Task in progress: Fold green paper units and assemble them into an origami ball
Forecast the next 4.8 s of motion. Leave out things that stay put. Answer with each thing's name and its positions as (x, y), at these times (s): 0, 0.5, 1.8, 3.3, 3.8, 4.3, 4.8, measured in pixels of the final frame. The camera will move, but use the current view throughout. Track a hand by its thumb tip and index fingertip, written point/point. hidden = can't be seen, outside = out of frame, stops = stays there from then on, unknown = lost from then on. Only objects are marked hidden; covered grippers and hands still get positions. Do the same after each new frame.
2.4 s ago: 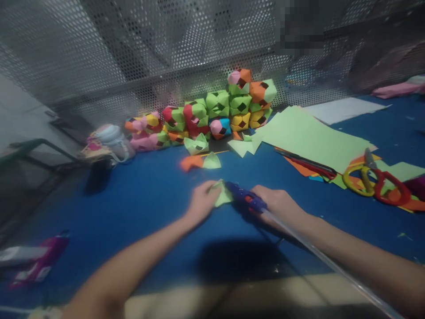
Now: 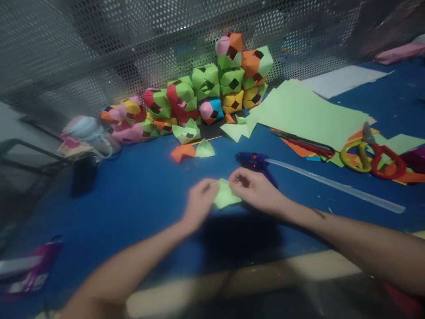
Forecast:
blue hot glue gun: (254, 162) (254, 162) (254, 162) (254, 162) (257, 166) (243, 189) (243, 190)
light green folded paper unit: (225, 194) (226, 199) (223, 188) (211, 179) (214, 181) (217, 184) (217, 185)
left hand: (218, 185)/(221, 187) (221, 188)/(223, 190) (215, 189)/(213, 188) (211, 179)/(212, 174) (213, 181)/(215, 175) (215, 182)/(219, 176) (215, 182)/(220, 175)
right hand: (231, 186)/(230, 186) (236, 186)/(230, 192) (227, 187)/(226, 185) (266, 181)/(278, 180) (252, 176)/(252, 178) (244, 192)/(245, 190) (245, 192)/(248, 191)

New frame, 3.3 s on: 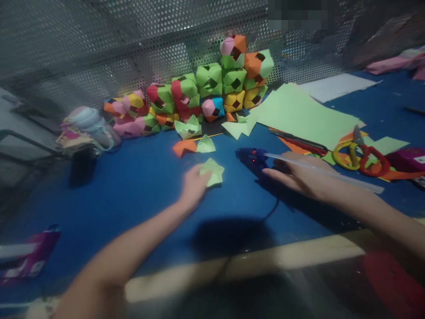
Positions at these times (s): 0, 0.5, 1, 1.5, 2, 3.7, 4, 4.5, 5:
blue hot glue gun: (254, 159) (257, 160) (243, 181) (243, 181) (243, 181) (260, 156) stops
light green folded paper unit: (212, 173) (215, 175) (217, 178) (218, 179) (217, 178) (216, 178) (221, 183) (225, 186) (225, 190)
left hand: (212, 173)/(212, 169) (213, 175)/(215, 170) (215, 176)/(219, 170) (216, 176)/(220, 170) (215, 176)/(221, 169) (218, 177)/(217, 173) (221, 181)/(219, 178) stops
right hand: (264, 175)/(275, 174) (251, 170)/(251, 172) (244, 185)/(244, 183) (244, 185)/(247, 185) (246, 184)/(251, 185) (264, 178)/(279, 185) (229, 180)/(232, 179) (232, 180)/(230, 180) (233, 181)/(225, 184)

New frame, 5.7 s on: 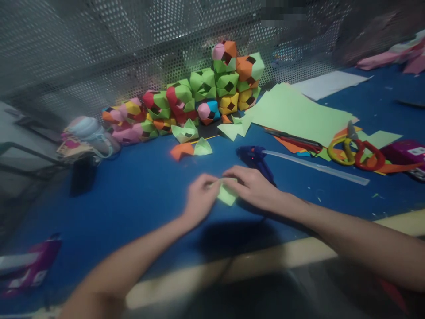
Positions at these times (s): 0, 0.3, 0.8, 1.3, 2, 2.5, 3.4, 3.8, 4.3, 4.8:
blue hot glue gun: (253, 157) (253, 157) (253, 157) (253, 157) (253, 157) (253, 157) (239, 188) stops
light green folded paper unit: (226, 191) (228, 193) (225, 190) (225, 193) (220, 182) (215, 178) (212, 180) stops
left hand: (221, 183)/(220, 186) (222, 183)/(220, 187) (222, 184)/(221, 182) (224, 184)/(226, 186) (217, 178)/(217, 183) (210, 175)/(210, 177) (210, 180)/(213, 172) stops
right hand: (226, 180)/(223, 182) (226, 182)/(223, 184) (228, 179)/(229, 185) (227, 180)/(227, 186) (235, 179)/(232, 179) (250, 169)/(263, 169) (242, 188)/(241, 188) stops

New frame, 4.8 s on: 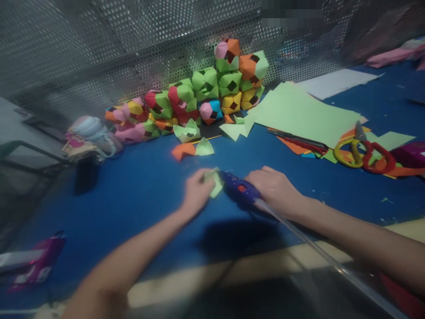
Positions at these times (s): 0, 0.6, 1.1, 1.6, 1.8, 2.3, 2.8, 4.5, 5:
blue hot glue gun: (240, 190) (245, 185) (252, 161) stops
light green folded paper unit: (214, 183) (214, 182) (216, 184) (219, 187) (223, 192) (224, 190) (225, 191) (224, 195) (227, 200)
left hand: (212, 181)/(216, 174) (211, 181)/(215, 173) (215, 182)/(214, 176) (219, 185)/(218, 180) (221, 187)/(219, 184) (221, 185)/(219, 187) (223, 188)/(220, 189) (223, 186)/(219, 185) (223, 189)/(222, 189)
right hand: (245, 189)/(246, 190) (247, 187)/(249, 188) (249, 167)/(259, 171) (227, 184)/(227, 181) (227, 181)/(227, 183) (230, 186)/(226, 183) (228, 188)/(228, 185) (230, 185)/(226, 186) (229, 186)/(228, 192)

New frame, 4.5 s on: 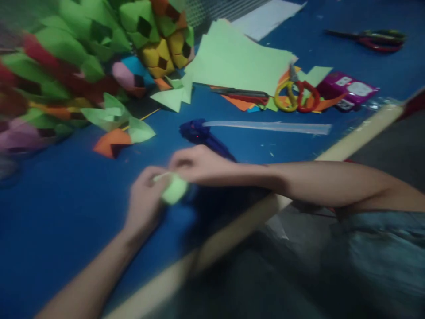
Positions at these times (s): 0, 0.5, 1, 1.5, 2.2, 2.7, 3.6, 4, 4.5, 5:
blue hot glue gun: (199, 134) (199, 134) (199, 134) (199, 134) (199, 134) (199, 134) (199, 134) (199, 134) (171, 150) (27, 181)
light green folded paper unit: (173, 188) (178, 192) (181, 188) (174, 178) (172, 182) (174, 191) (170, 182) (167, 178) (194, 239) (83, 318)
left hand: (170, 177)/(167, 177) (172, 181)/(171, 181) (169, 180)/(172, 180) (163, 179)/(163, 180) (166, 176)/(170, 172) (170, 178)/(174, 179) (169, 176)/(172, 173) (165, 177)/(168, 174) (190, 235)/(197, 231) (87, 309)/(96, 302)
right hand: (174, 175)/(172, 177) (176, 175)/(178, 182) (177, 173)/(175, 179) (175, 170)/(178, 178) (176, 172)/(180, 180) (175, 175)/(176, 183) (173, 172)/(175, 177) (206, 164)/(215, 165) (162, 172)/(184, 164) (6, 218)/(42, 208)

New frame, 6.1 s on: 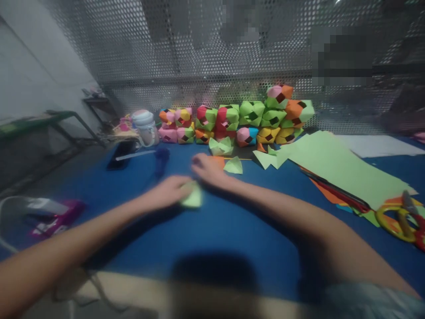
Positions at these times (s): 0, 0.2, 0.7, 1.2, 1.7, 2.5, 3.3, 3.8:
light green folded paper unit: (192, 195) (215, 180) (230, 174) (225, 171) (230, 179) (226, 183) (227, 171) (228, 173)
light green folded paper unit: (233, 166) (233, 166) (238, 164) (247, 169) (249, 176) (249, 177) (251, 173) (247, 177)
left hand: (194, 191)/(191, 196) (217, 180)/(219, 180) (232, 171)/(231, 169) (228, 177)/(230, 164) (233, 185)/(236, 174) (223, 187)/(235, 180) (225, 172)/(227, 166) (227, 175)/(229, 169)
right hand: (193, 166)/(192, 164) (231, 161)/(231, 152) (244, 159)/(242, 162) (252, 171)/(250, 165) (250, 181)/(250, 168) (251, 183)/(247, 171) (255, 181)/(252, 165) (252, 185)/(246, 170)

